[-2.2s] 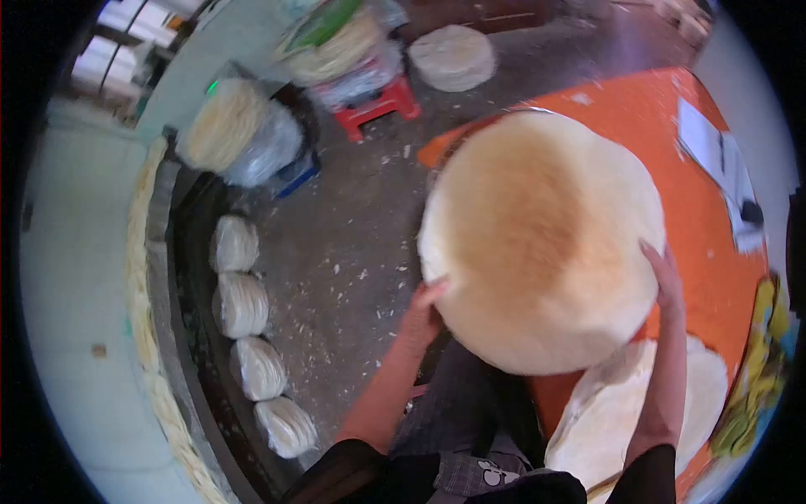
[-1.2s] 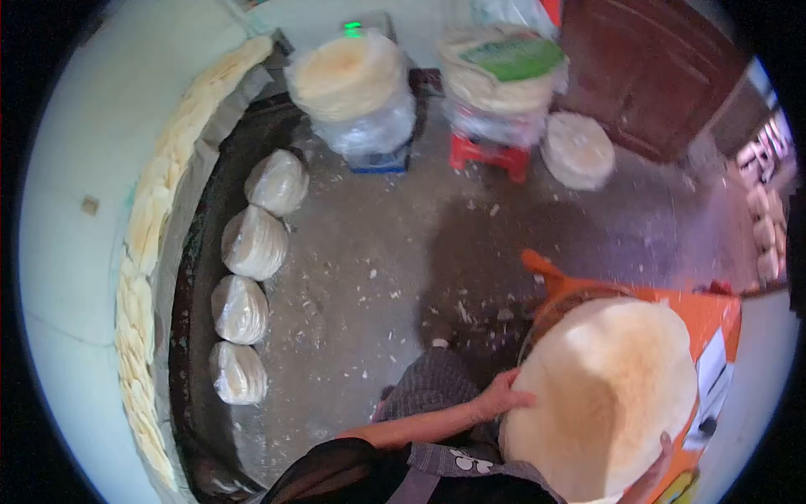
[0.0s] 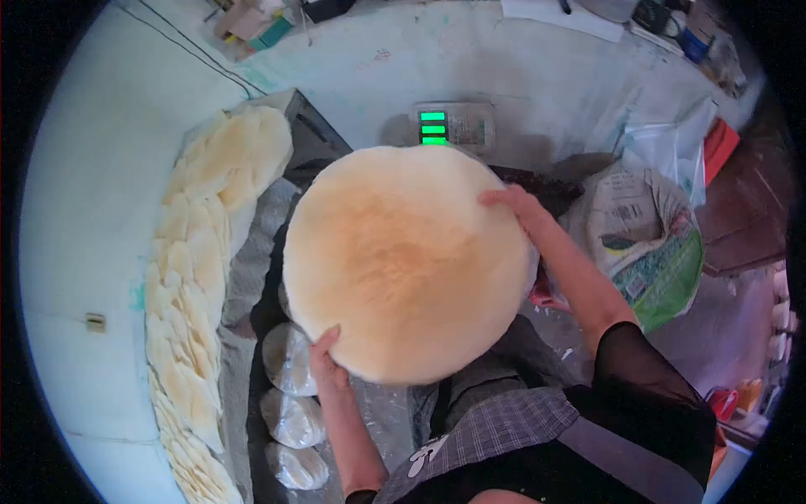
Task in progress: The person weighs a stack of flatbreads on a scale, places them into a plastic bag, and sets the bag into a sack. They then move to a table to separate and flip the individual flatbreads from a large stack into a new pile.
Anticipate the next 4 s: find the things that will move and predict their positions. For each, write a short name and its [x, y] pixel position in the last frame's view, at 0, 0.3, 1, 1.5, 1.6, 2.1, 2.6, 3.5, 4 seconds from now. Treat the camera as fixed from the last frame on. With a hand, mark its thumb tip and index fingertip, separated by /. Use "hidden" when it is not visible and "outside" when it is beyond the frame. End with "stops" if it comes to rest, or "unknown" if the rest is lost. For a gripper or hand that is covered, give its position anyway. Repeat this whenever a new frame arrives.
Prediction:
thick stack of browned flatbreads: [407, 262] [433, 244] stops
clear plastic bag: [458, 295] [458, 295] hidden hidden hidden [544, 304] [547, 291] [528, 299] [520, 325]
left hand: [335, 331]/[334, 315] [377, 293]/[369, 285] [366, 228]/[370, 226] [369, 229]/[372, 227] [368, 232]/[371, 230] [325, 290]/[336, 296] [390, 359]/[396, 345] [478, 358]/[483, 335] [435, 363]/[433, 351]
right hand: [483, 201]/[481, 200] [485, 182]/[488, 183] [522, 223]/[521, 227] [513, 215]/[513, 223] [515, 218]/[516, 227] [534, 295]/[530, 297] [536, 290]/[531, 294] [526, 303]/[533, 290] [540, 265]/[544, 262]

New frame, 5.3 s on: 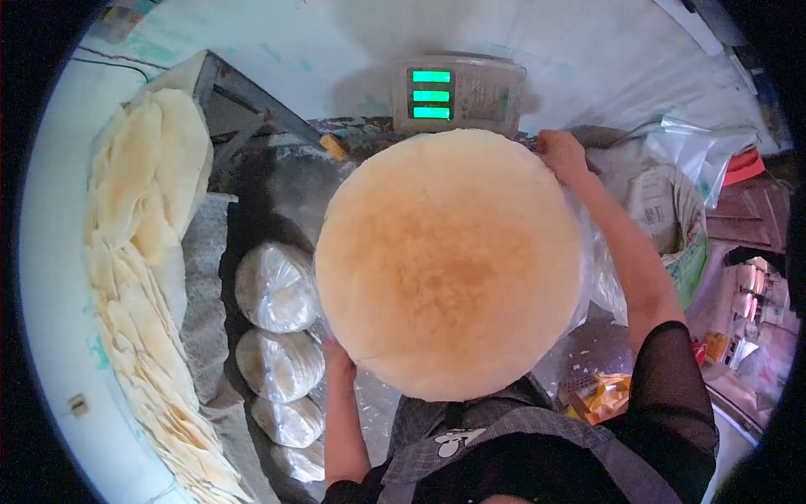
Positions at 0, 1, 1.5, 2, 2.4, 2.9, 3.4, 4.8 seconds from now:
thick stack of browned flatbreads: [448, 263] [448, 263] [448, 263] [448, 263] [448, 263] [442, 259] [437, 242] [443, 235]
clear plastic bag: [582, 277] [427, 252] [416, 243] [428, 259] [450, 269] [460, 272] [459, 288] [446, 294]
left hand: [350, 328]/[349, 320] [318, 209]/[314, 207] [305, 230]/[307, 233] [315, 301]/[318, 296] [317, 323]/[315, 323] [386, 355]/[394, 332] [368, 356]/[370, 333] [344, 369]/[323, 354]
right hand: [535, 156]/[545, 147] [424, 125]/[438, 121] [427, 109]/[447, 104] [486, 107]/[498, 113] [551, 155]/[546, 131] [581, 280]/[589, 249] [569, 326]/[576, 290] [563, 369]/[563, 317]

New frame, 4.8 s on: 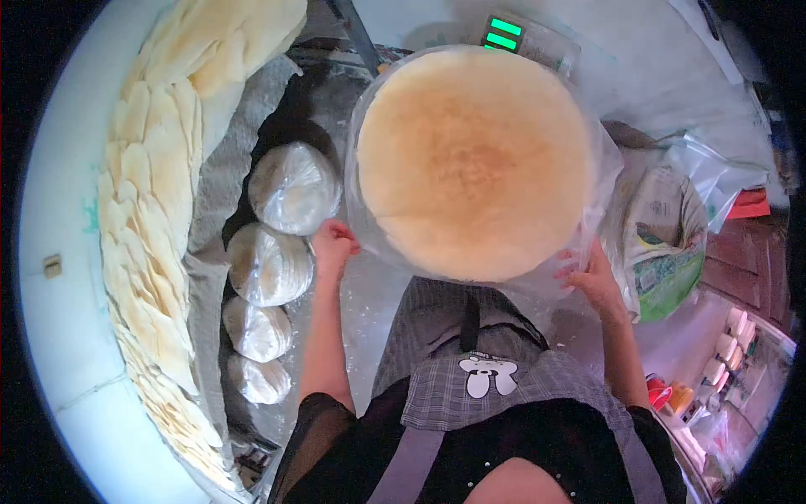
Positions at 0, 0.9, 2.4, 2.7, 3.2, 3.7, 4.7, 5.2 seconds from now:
clear plastic bag: [481, 174] [475, 177] [491, 151] [486, 169] [517, 161] [511, 149] [466, 161] [466, 161]
green and white printed sack: [660, 239] [660, 239] [660, 239] [660, 239] [660, 239] [660, 239] [679, 247] [687, 258]
left hand: [355, 236]/[339, 219] [337, 233]/[328, 216] [454, 41]/[467, 35] [392, 196]/[396, 193] outside outside [302, 182]/[261, 163] [421, 326]/[400, 307]
right hand: [570, 275]/[576, 229] [570, 281]/[579, 250] [659, 136]/[632, 108] [612, 261]/[598, 241] [721, 222]/[714, 215] [733, 169]/[716, 147] [664, 264]/[676, 239] [699, 268]/[709, 257]

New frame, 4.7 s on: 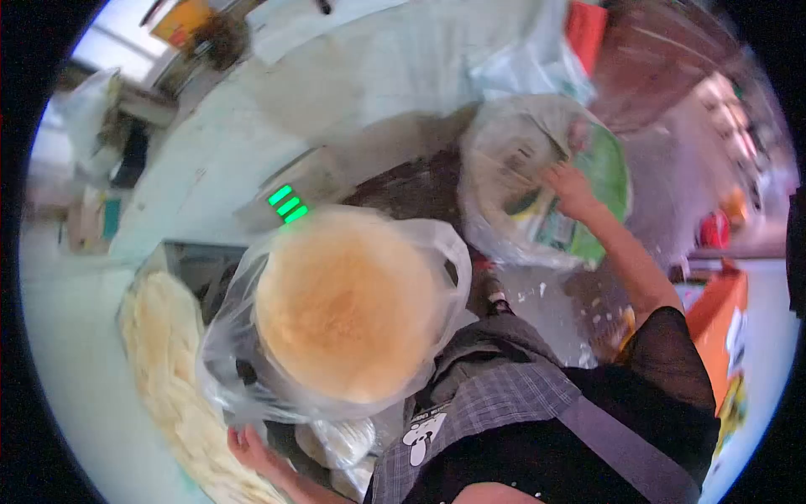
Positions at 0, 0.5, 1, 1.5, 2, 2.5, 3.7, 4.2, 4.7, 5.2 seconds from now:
green and white printed sack: [548, 183] [551, 197] [444, 313] [334, 413] [331, 349] hidden [405, 380] stops
pink plastic stool: hidden hidden [566, 488] [566, 488] [566, 488] [566, 488] [566, 488] [581, 498] outside hidden
left hand: [246, 427]/[229, 426] [337, 458]/[319, 455] outside outside outside outside outside [653, 491]/[658, 485] [670, 488]/[673, 481] [668, 481]/[667, 474]
right hand: [560, 204]/[547, 172] [572, 189]/[578, 159] [498, 251]/[420, 160] [317, 377]/[291, 344] [373, 330]/[315, 306] [327, 452]/[309, 446] outside outside outside [641, 502]/[636, 500]

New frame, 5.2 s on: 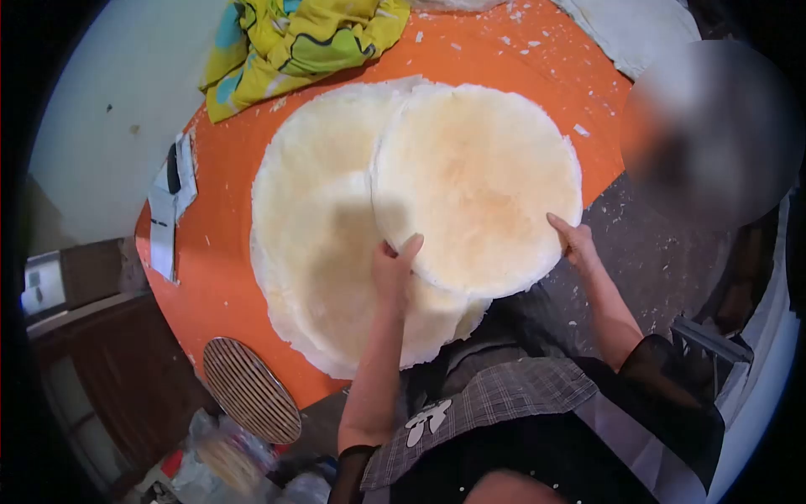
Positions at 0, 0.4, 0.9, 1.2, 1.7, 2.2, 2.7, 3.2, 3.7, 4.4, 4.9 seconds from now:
small stack of pale flatbreads: [476, 189] [476, 200] [317, 306] [245, 373] [259, 372] stops
thin pale flatbread sheets: [365, 271] [365, 271] [365, 271] [365, 271] [365, 271] [364, 276] [363, 269] [304, 223] [352, 260] [327, 179] [339, 206]
left hand: [419, 241]/[409, 239] [424, 238]/[418, 219] [268, 430]/[232, 397] [263, 427]/[252, 422] [320, 404]/[315, 404] [371, 379]/[356, 374] [368, 370]/[360, 362] [362, 352]/[350, 338] [344, 379]/[331, 365] [339, 325]/[343, 313] [356, 326]/[353, 307]
right hand: [551, 218]/[551, 222] [559, 224]/[560, 211] [448, 283]/[436, 242] [264, 354]/[253, 337] [409, 330]/[381, 292] [405, 361]/[387, 342] [388, 350]/[387, 341] [323, 361]/[303, 342] [379, 334]/[375, 326] [359, 244]/[337, 238] [383, 305]/[367, 294]

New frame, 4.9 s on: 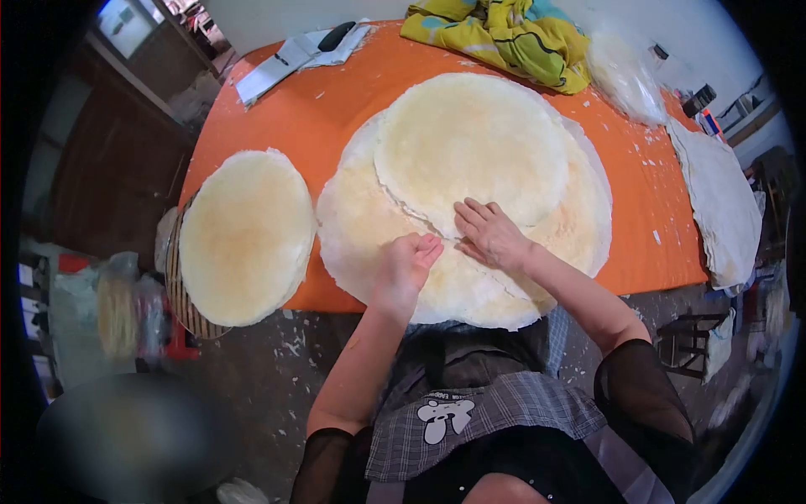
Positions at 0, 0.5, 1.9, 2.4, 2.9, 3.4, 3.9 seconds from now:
thin pale flatbread sheets: [471, 154] [474, 150] [466, 126] [521, 45] [535, 186] [457, 119] [394, 211]
left hand: [425, 242]/[419, 237] [435, 237]/[427, 209] [414, 176]/[427, 175] [459, 227]/[463, 229] [495, 270]/[508, 240] [355, 304]/[356, 289] [369, 305]/[364, 257]
right hand: [465, 243]/[462, 220] [474, 229]/[469, 209] [462, 210]/[461, 186] [563, 33]/[562, 28] [527, 280]/[531, 249] [498, 197]/[478, 180] [426, 296]/[420, 271]

